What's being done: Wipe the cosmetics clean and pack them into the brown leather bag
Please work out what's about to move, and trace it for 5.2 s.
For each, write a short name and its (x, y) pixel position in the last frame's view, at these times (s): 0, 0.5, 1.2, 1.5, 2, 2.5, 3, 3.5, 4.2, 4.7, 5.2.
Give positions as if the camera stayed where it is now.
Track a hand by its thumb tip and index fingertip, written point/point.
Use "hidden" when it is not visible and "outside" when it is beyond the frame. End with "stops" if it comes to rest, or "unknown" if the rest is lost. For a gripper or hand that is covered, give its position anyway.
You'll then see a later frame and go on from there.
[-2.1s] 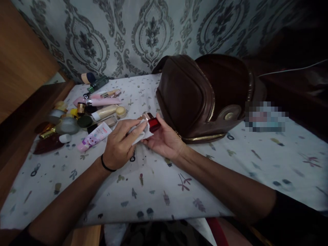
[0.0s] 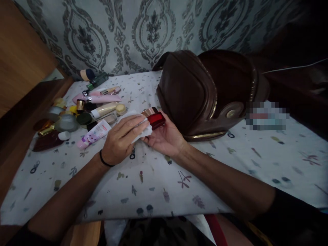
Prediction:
red hexagonal jar with rose-gold lid: (154, 118) (152, 118) (148, 120) (148, 120) (145, 123) (147, 121) (146, 118) (143, 123) (141, 125) (144, 124) (143, 131)
white wipe: (142, 129) (140, 128) (134, 123) (133, 124) (134, 122) (143, 123) (139, 128) (136, 133) (130, 133) (128, 129) (133, 123)
left hand: (140, 135)/(153, 123) (139, 134)/(149, 118) (132, 129)/(139, 110) (131, 128)/(136, 117) (129, 127)/(138, 113) (140, 132)/(149, 118) (139, 129)/(142, 124) (138, 128)/(138, 126) (134, 120)/(134, 119) (137, 123)/(134, 121) (131, 123)/(138, 115)
right hand: (156, 110)/(147, 114) (156, 113)/(145, 118) (157, 105)/(146, 110) (157, 105)/(144, 112) (148, 113)/(141, 117) (149, 111)/(143, 116) (154, 107)/(146, 114) (145, 121)/(140, 118) (136, 135)/(145, 108) (135, 134)/(147, 121) (138, 138)/(138, 123)

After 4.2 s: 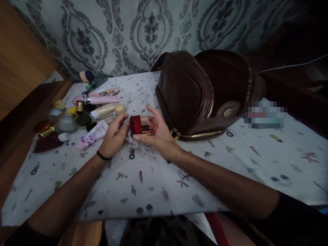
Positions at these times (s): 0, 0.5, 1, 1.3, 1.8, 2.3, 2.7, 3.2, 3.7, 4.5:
red hexagonal jar with rose-gold lid: (139, 125) (143, 124) (142, 131) (145, 136) (143, 132) (141, 132) (141, 131) (145, 131) (146, 131) (144, 127)
white wipe: (129, 133) (127, 130) (132, 124) (128, 117) (133, 128) (127, 128) (129, 127) (138, 130) (140, 129) (123, 125)
left hand: (132, 121)/(133, 120) (135, 124)/(133, 122) (130, 124)/(136, 115) (143, 136)/(151, 127) (133, 128)/(139, 124) (130, 124)/(131, 116) (135, 123)/(134, 123) (143, 134)/(146, 128) (142, 139)/(144, 138) (136, 128)/(127, 122)
right hand: (135, 135)/(144, 108) (133, 134)/(146, 121) (137, 138)/(137, 124) (138, 139)/(137, 132) (136, 141)/(136, 128) (135, 142)/(138, 115) (136, 138)/(140, 123) (139, 138)/(139, 126) (137, 140)/(139, 124) (133, 141)/(141, 123)

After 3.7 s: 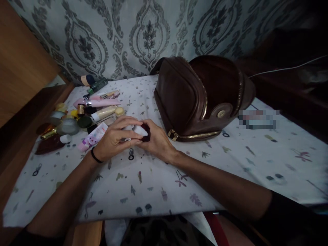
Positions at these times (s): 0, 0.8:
white wipe: (139, 131) (123, 127)
left hand: (141, 140)/(143, 139) (135, 129)/(127, 124)

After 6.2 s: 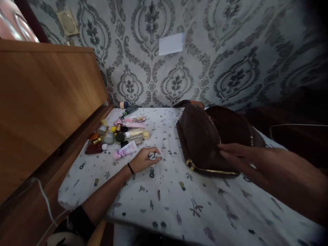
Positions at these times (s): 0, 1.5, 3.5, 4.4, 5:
white wipe: (153, 156) hidden (150, 153) (154, 165) (166, 157)
frosted jar with gold lid: (108, 138) (110, 137) (160, 166) (167, 165) (170, 165)
left hand: (162, 158)/(160, 158) (116, 140)/(104, 133) (148, 136)/(159, 135) (159, 153)/(160, 142) (171, 155)/(166, 156)
right hand: (222, 153)/(216, 149) (154, 168)/(149, 170) (151, 176)/(153, 154) (155, 171)/(154, 157) (156, 169)/(160, 156)

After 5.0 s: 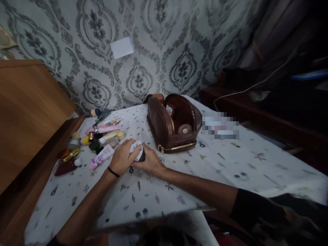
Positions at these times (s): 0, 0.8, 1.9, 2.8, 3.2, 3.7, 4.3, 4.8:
white wipe: (137, 149) (130, 153) (134, 151) (130, 152) (133, 153) (135, 156) (135, 141) (135, 155)
frosted jar with gold lid: (140, 154) (137, 158) (144, 150) (140, 152) (144, 148) (143, 151) (144, 156) (145, 160)
left hand: (139, 146)/(137, 148) (132, 146)/(132, 151) (139, 150)/(138, 139) (131, 145)/(131, 146) (137, 152)/(136, 139) (141, 156)/(141, 139) (143, 160)/(150, 153) (141, 156)/(137, 140)
right hand: (130, 163)/(133, 150) (130, 171)/(132, 151) (138, 159)/(142, 143) (136, 161)/(138, 145) (139, 156)/(142, 142) (138, 159)/(139, 146) (139, 160)/(138, 153) (141, 163)/(133, 149)

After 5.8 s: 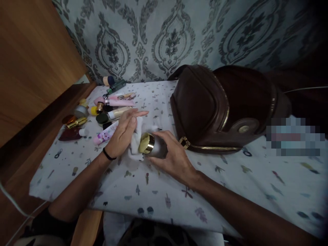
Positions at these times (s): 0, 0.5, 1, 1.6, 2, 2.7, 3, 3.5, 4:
white wipe: (136, 139) (146, 137) (160, 141) (149, 134) (152, 133) (150, 130) (147, 128) (161, 130) (165, 149)
frosted jar with gold lid: (153, 146) (159, 143) (164, 150) (156, 146) (156, 146) (156, 145) (155, 143) (157, 147) hidden
left hand: (135, 116)/(146, 114) (143, 126)/(150, 127) (160, 145)/(163, 138) (155, 136)/(147, 137) (152, 134)/(151, 137) (150, 134)/(149, 130) (147, 132)/(146, 127) (162, 148)/(163, 127) (162, 154)/(165, 148)
right hand: (149, 154)/(151, 136) (148, 152)/(154, 134) (151, 151)/(153, 138) (146, 153)/(154, 144) (145, 153)/(151, 141) (148, 152)/(149, 137) (150, 150)/(149, 136) (163, 130)/(155, 138) (164, 125)/(153, 132)

